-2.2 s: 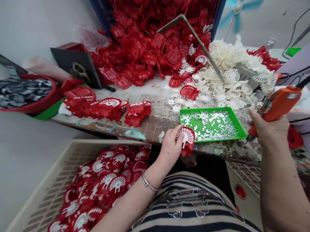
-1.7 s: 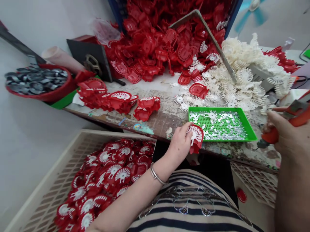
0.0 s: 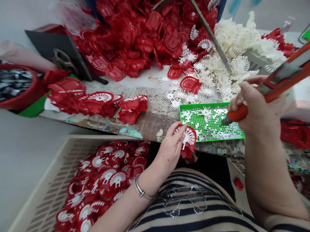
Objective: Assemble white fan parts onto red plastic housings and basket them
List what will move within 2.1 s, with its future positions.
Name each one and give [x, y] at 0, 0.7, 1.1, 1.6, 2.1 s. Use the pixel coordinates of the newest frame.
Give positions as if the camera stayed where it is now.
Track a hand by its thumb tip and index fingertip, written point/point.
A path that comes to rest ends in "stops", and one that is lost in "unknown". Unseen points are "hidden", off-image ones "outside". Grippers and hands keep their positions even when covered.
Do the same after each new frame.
orange electric heat tool: [274, 84] [223, 81] [209, 86] [203, 96] [198, 103]
left hand: [183, 135]/[189, 125] [189, 137]/[189, 126] stops
right hand: [240, 86]/[247, 84] [183, 91]/[195, 89] [176, 97]/[187, 93] [176, 101]/[182, 95] [177, 102]/[183, 97]

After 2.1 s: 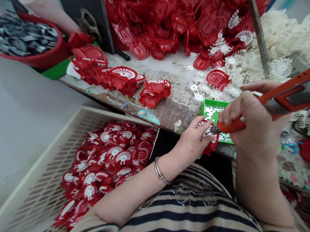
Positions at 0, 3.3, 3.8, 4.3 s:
orange electric heat tool: [276, 100] hidden hidden outside
red housing with white spokes: [155, 91] [163, 88] [156, 74] [208, 125]
left hand: [213, 136]/[214, 124] [166, 81]/[159, 71] [162, 82]/[161, 72] [210, 140]/[215, 125]

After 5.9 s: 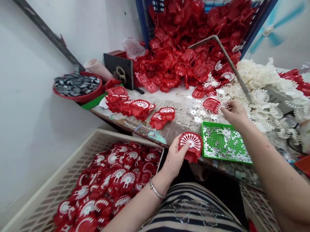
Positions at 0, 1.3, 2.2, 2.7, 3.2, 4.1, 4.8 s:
red housing with white spokes: [190, 146] [197, 155] [198, 154] [198, 155] [198, 155] [197, 155] [207, 158]
white plastic fan part: [224, 105] [195, 155] [197, 152] [198, 153] [199, 153] [197, 153] [208, 156]
left hand: [190, 142]/[187, 135] [199, 151]/[198, 142] [199, 147]/[197, 142] [195, 145]/[197, 143] [199, 148]/[196, 143] [199, 149]/[195, 144] [208, 151]/[204, 146]
right hand: [219, 108]/[220, 107] [192, 168]/[190, 149] [191, 164]/[196, 141] [197, 161]/[198, 146] [198, 161]/[199, 146] [196, 161]/[198, 146] [208, 168]/[213, 150]

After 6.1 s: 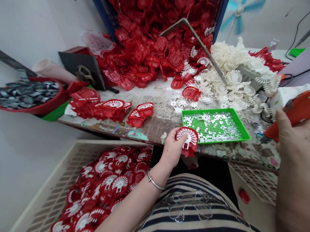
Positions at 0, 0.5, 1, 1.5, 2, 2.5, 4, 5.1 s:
orange electric heat tool: [292, 114] [291, 110] [262, 88] [229, 89] [228, 92] [230, 91] [194, 103] [194, 105]
left hand: [188, 134]/[185, 131] [185, 135]/[189, 128] [186, 135]/[192, 131] [185, 135]/[192, 130] [185, 135]/[192, 130] [189, 137]/[192, 131] [192, 139]/[193, 132] [192, 139]/[193, 130]
right hand: [273, 112]/[298, 106] [259, 113]/[273, 114] [229, 97]/[238, 97] [208, 98]/[213, 99] [208, 99]/[213, 100] [209, 98]/[215, 98] [179, 104]/[186, 107] [181, 104]/[185, 107]

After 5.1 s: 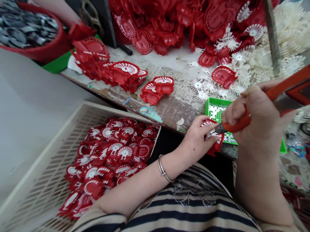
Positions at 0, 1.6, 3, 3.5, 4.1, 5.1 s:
orange electric heat tool: [281, 98] hidden outside stops
red housing with white spokes: [151, 93] [151, 93] [227, 130] [213, 145] [181, 132] [182, 136]
left hand: [218, 136]/[221, 126] [141, 121]/[134, 109] [225, 151]/[242, 134] [218, 144]/[212, 119] [181, 125]/[179, 119] [182, 129]/[182, 122]

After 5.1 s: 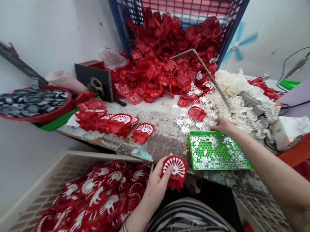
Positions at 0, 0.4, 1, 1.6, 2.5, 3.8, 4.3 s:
red housing with white spokes: [174, 171] [174, 177] [186, 173] [182, 175] [181, 176] [184, 174] [184, 178]
white plastic fan part: [212, 123] [214, 123] [200, 166] [214, 141] [211, 143] stops
left hand: [171, 165]/[171, 157] [171, 170]/[170, 160] [178, 161]/[182, 158] [179, 165]/[176, 156] [178, 166]/[176, 157] [180, 165]/[182, 159] [184, 169]/[183, 161]
right hand: [209, 128]/[213, 124] [210, 120]/[215, 122] [203, 153]/[197, 150] [214, 134]/[211, 131] [205, 130]/[210, 122] [186, 182]/[184, 166] [186, 184]/[186, 169]

